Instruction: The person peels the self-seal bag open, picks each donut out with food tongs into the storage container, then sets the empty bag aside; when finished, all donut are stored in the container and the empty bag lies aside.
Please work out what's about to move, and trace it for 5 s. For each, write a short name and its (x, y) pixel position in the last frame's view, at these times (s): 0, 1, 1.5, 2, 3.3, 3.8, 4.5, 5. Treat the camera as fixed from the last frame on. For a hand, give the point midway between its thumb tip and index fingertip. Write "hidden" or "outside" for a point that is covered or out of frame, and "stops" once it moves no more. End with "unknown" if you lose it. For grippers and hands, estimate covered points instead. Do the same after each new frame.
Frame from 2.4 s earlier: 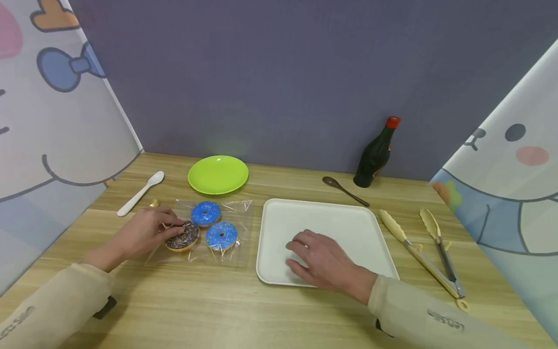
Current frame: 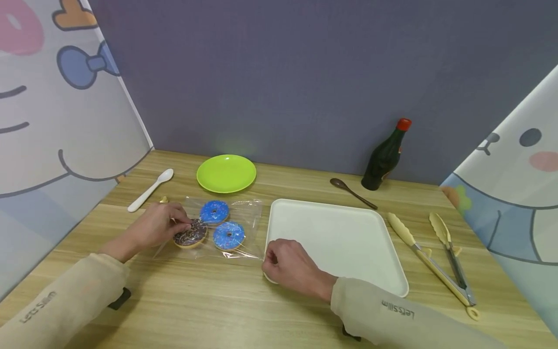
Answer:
right hand: (269, 268) (251, 235) (253, 231) (270, 231) (254, 220) (260, 216) (272, 217) (266, 234)

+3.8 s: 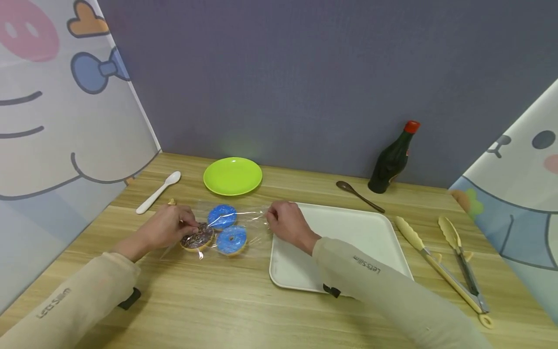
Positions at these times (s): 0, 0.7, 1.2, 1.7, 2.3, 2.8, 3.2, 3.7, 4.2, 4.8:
left hand: (192, 233) (192, 233) (193, 230) (201, 230) (200, 229) (196, 224) (192, 220) stops
right hand: (267, 219) (279, 220) (272, 237) (269, 247) (270, 252) (270, 251) (269, 251) (285, 251) (376, 265) (469, 280)

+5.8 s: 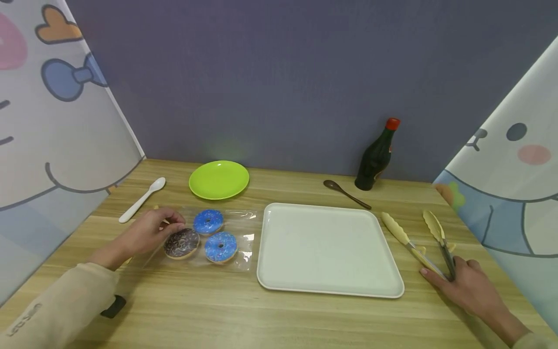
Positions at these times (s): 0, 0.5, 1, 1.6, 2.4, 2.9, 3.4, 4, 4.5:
yellow-tipped food tongs: (432, 252) (431, 252) (424, 248) (353, 250) (307, 243) (292, 241) (283, 245) (274, 249) (275, 250)
right hand: (449, 274) (452, 272) (442, 267) (373, 262) (325, 252) (307, 248) (298, 248) (289, 251) (290, 255)

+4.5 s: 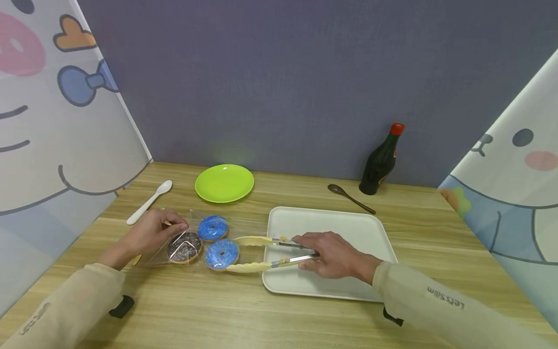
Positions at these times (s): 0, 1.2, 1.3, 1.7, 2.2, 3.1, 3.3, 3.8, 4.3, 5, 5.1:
light blue sprinkled donut: (222, 255) (264, 243) (269, 241) (286, 233) (292, 230) stops
yellow-tipped food tongs: (279, 252) (319, 253) (324, 253) (338, 249) (341, 247) (354, 261) (349, 270) (318, 266) (294, 258) (267, 250) (264, 249)
right hand: (294, 258) (338, 262) (344, 263) (359, 261) (362, 258) (376, 276) (372, 285) (339, 281) (312, 270) (283, 262) (280, 258)

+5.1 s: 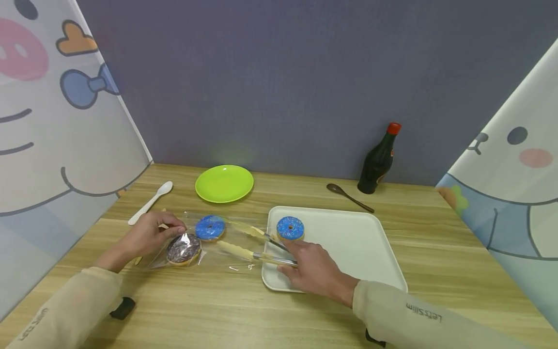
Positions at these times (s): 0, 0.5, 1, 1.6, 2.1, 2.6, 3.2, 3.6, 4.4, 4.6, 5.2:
darker blue sprinkled donut: (210, 228) (210, 228) (211, 229) (213, 229) (223, 236) (245, 246) (272, 250) (293, 256) (325, 232) stops
yellow-tipped food tongs: (263, 247) (257, 246) (255, 246) (258, 246) (269, 255) (295, 268) (325, 277) (347, 284) (372, 267) stops
right hand: (279, 256) (270, 257) (266, 257) (270, 257) (287, 268) (314, 281) (346, 293) (369, 302) (398, 290) (399, 287) (397, 283)

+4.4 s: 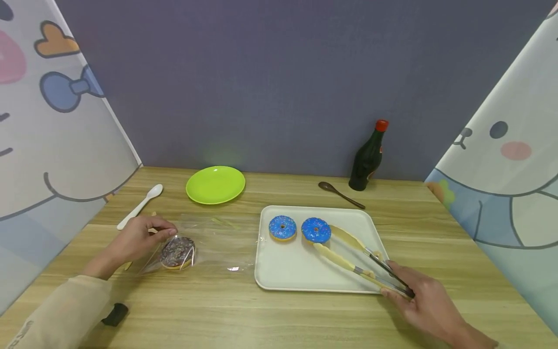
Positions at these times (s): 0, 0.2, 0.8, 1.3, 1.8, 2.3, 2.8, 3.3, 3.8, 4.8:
yellow-tipped food tongs: (364, 263) (365, 261) (362, 259) (366, 262) (346, 273) (320, 272) (299, 266) (280, 260) (255, 253) (232, 255)
right hand: (389, 285) (390, 281) (388, 278) (391, 283) (370, 292) (340, 287) (319, 281) (299, 272) (273, 261) (248, 261)

